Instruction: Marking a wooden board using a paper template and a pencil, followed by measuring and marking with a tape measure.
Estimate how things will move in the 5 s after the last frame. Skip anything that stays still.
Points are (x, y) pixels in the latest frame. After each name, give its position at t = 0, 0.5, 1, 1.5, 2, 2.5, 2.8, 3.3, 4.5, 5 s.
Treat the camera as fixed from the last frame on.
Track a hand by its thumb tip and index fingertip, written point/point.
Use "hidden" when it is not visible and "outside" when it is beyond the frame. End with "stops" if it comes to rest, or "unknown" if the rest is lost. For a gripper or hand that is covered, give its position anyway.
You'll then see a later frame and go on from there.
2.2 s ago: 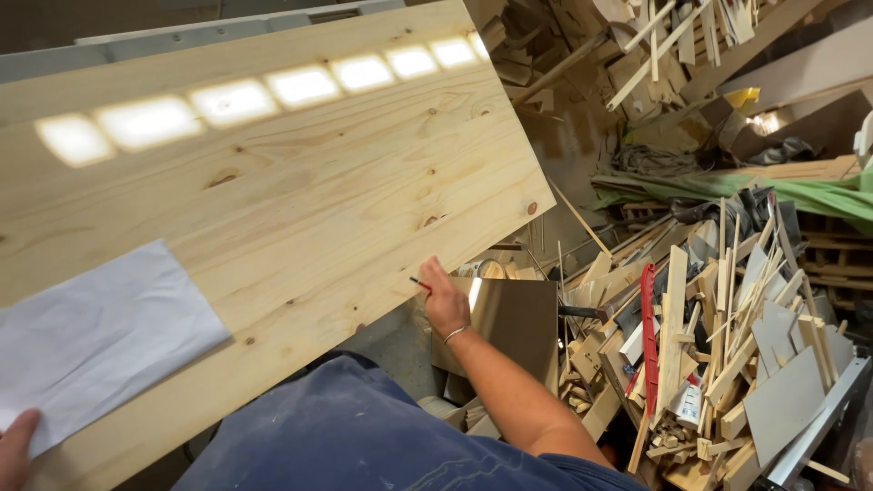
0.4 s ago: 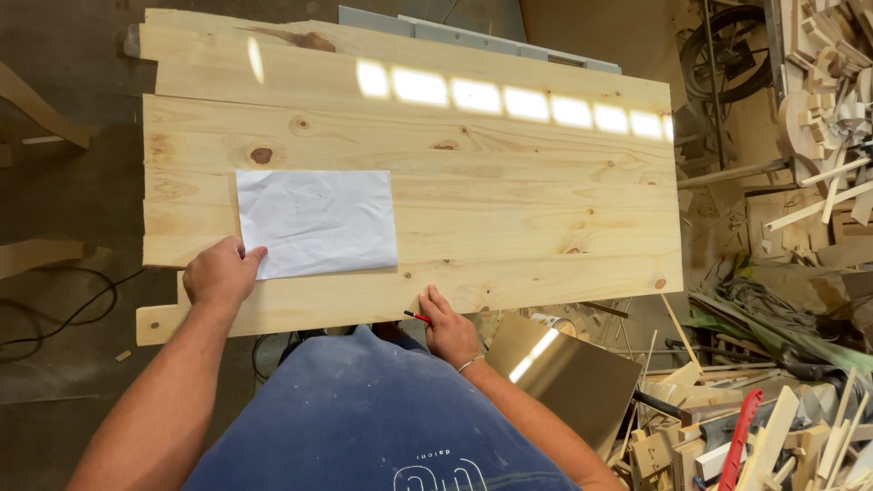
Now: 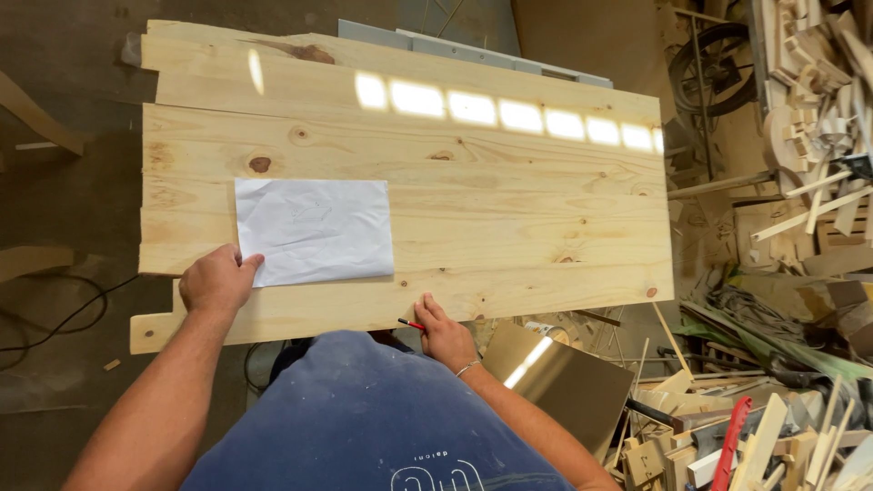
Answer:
white paper template: (315, 230) (316, 230) (314, 228) (265, 267) (262, 323) (254, 311) (73, 324) outside outside hidden
red and black pencil: (413, 325) (410, 324) (416, 295) (392, 256) (384, 12) (302, 171) (307, 177) (284, 185) (205, 261) (284, 293)
large pine board: (405, 184) (405, 184) (405, 184) (405, 184) (405, 184) (405, 184) (405, 184) (405, 184) (405, 184) (358, 191)
left hand: (257, 256)/(242, 270) (254, 258)/(245, 266) (247, 263)/(241, 264) (197, 316)/(200, 321) (221, 391)/(230, 402) (204, 368)/(199, 374) outside outside outside unknown
right hand: (424, 333)/(414, 304) (414, 332)/(415, 308) (406, 301)/(420, 310) (377, 269)/(379, 300) outside/(350, 4) (287, 164)/(271, 203) (290, 171)/(271, 196) (262, 173)/(251, 190) (185, 253)/(185, 272) (256, 301)/(254, 309)

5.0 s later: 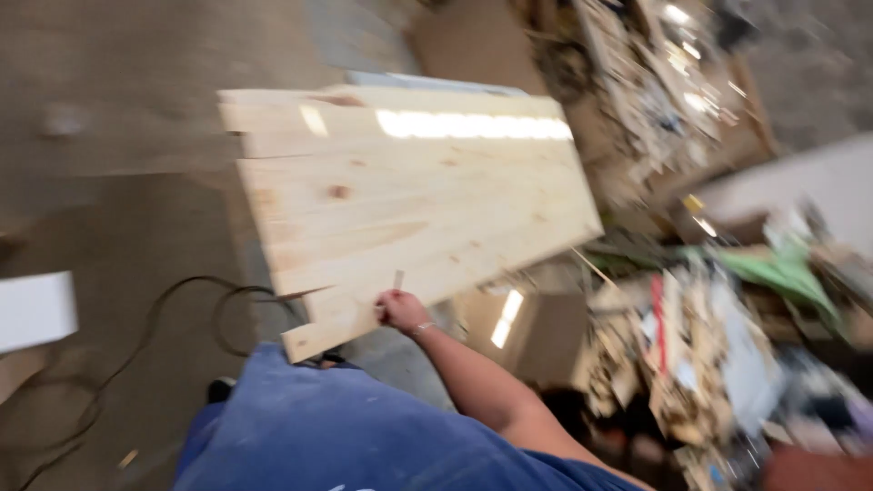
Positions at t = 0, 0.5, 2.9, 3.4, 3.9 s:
red and black pencil: (397, 284) (373, 307) (498, 274) (492, 277) (517, 278)
right hand: (379, 296)/(374, 305) (377, 305)/(371, 298) (496, 268)/(486, 277) (488, 272)/(479, 281) (510, 270)/(505, 280)

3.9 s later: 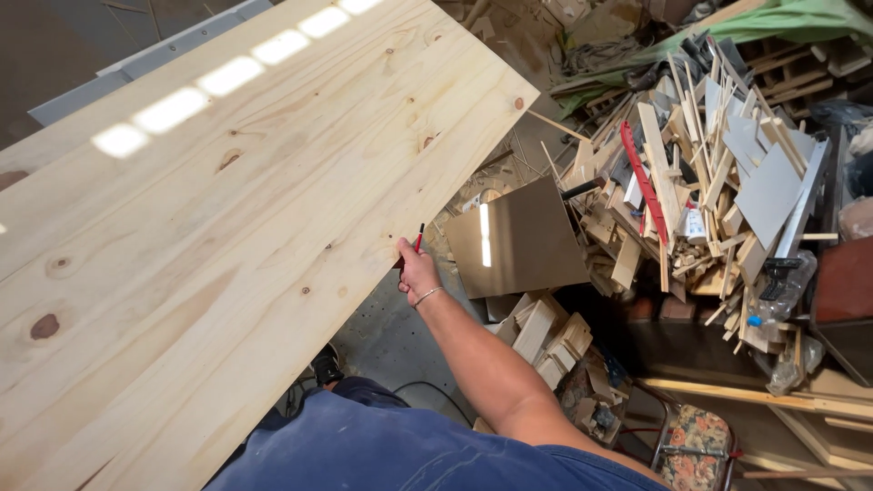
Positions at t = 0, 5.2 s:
red and black pencil: (416, 243) (258, 324)
large pine board: (232, 218) (221, 201)
right hand: (402, 239)/(404, 252) (255, 336)/(263, 337)

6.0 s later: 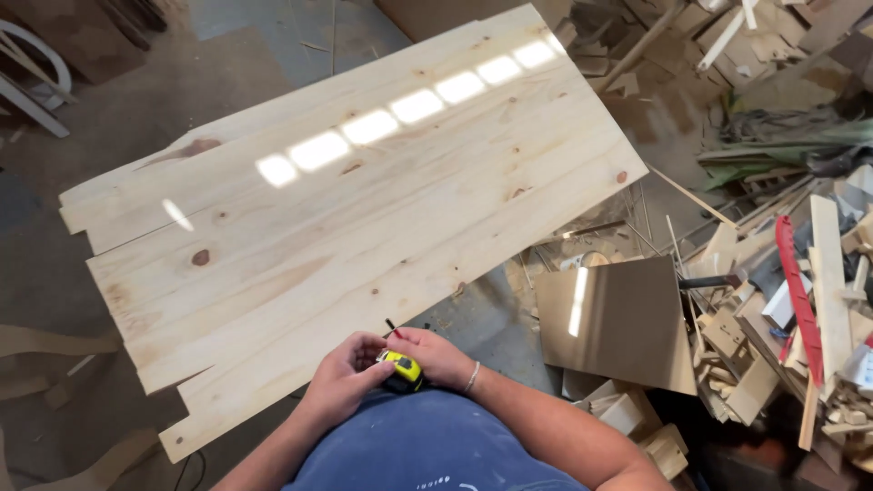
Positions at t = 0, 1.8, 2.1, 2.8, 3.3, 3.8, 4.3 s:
red and black pencil: (396, 331) (585, 68) (600, 65) (611, 62) (614, 67) (611, 64) (608, 62)
yellow and black tape measure: (400, 370) (586, 78) (597, 64) (574, 46) (568, 51) (569, 57) (575, 61)
right hand: (386, 339)/(391, 355) (578, 85)/(591, 73) (584, 84)/(599, 70) (581, 83)/(609, 72) stops

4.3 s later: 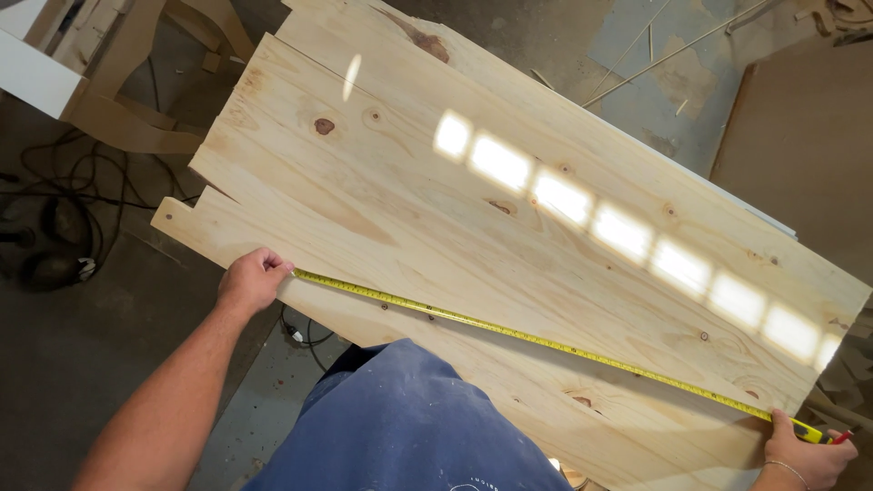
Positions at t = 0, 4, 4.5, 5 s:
red and black pencil: (842, 438) (795, 394) (790, 390) (784, 387)
yellow and black tape measure: (808, 432) (805, 391) (778, 390) (791, 399)
left hand: (290, 265)/(279, 276) (383, 141)/(331, 114) stops
right hand: (778, 408)/(830, 441) (781, 390)/(827, 410) unknown

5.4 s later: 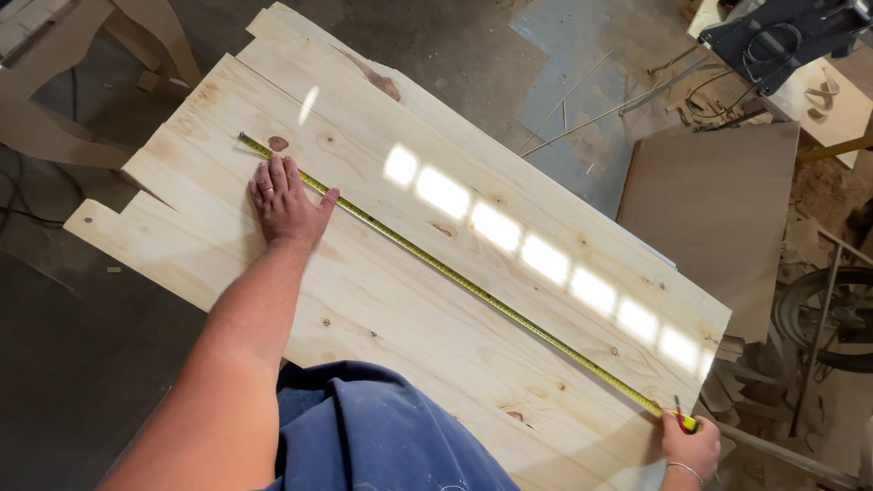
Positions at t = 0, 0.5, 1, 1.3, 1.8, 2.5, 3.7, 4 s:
red and black pencil: (679, 413) (616, 378) (479, 270) (344, 190) (288, 122) (286, 121) (284, 102) (252, 109)
yellow and black tape measure: (685, 423) (617, 382) (507, 327) (310, 189) (332, 204) (338, 210) (328, 203) (306, 187)
left hand: (337, 190)/(286, 157) (331, 187)/(278, 154) (324, 192)/(270, 155) (327, 192)/(273, 157) (329, 194)/(275, 158) (330, 196)/(276, 159) (319, 191)/(265, 153) (323, 195)/(270, 158)
right hand: (666, 409)/(697, 422) (604, 373)/(639, 379) (470, 266)/(469, 260) (344, 195)/(343, 177) (291, 129)/(294, 108) (290, 131)/(293, 107) (278, 91)/(284, 108) (229, 117)/(232, 115)

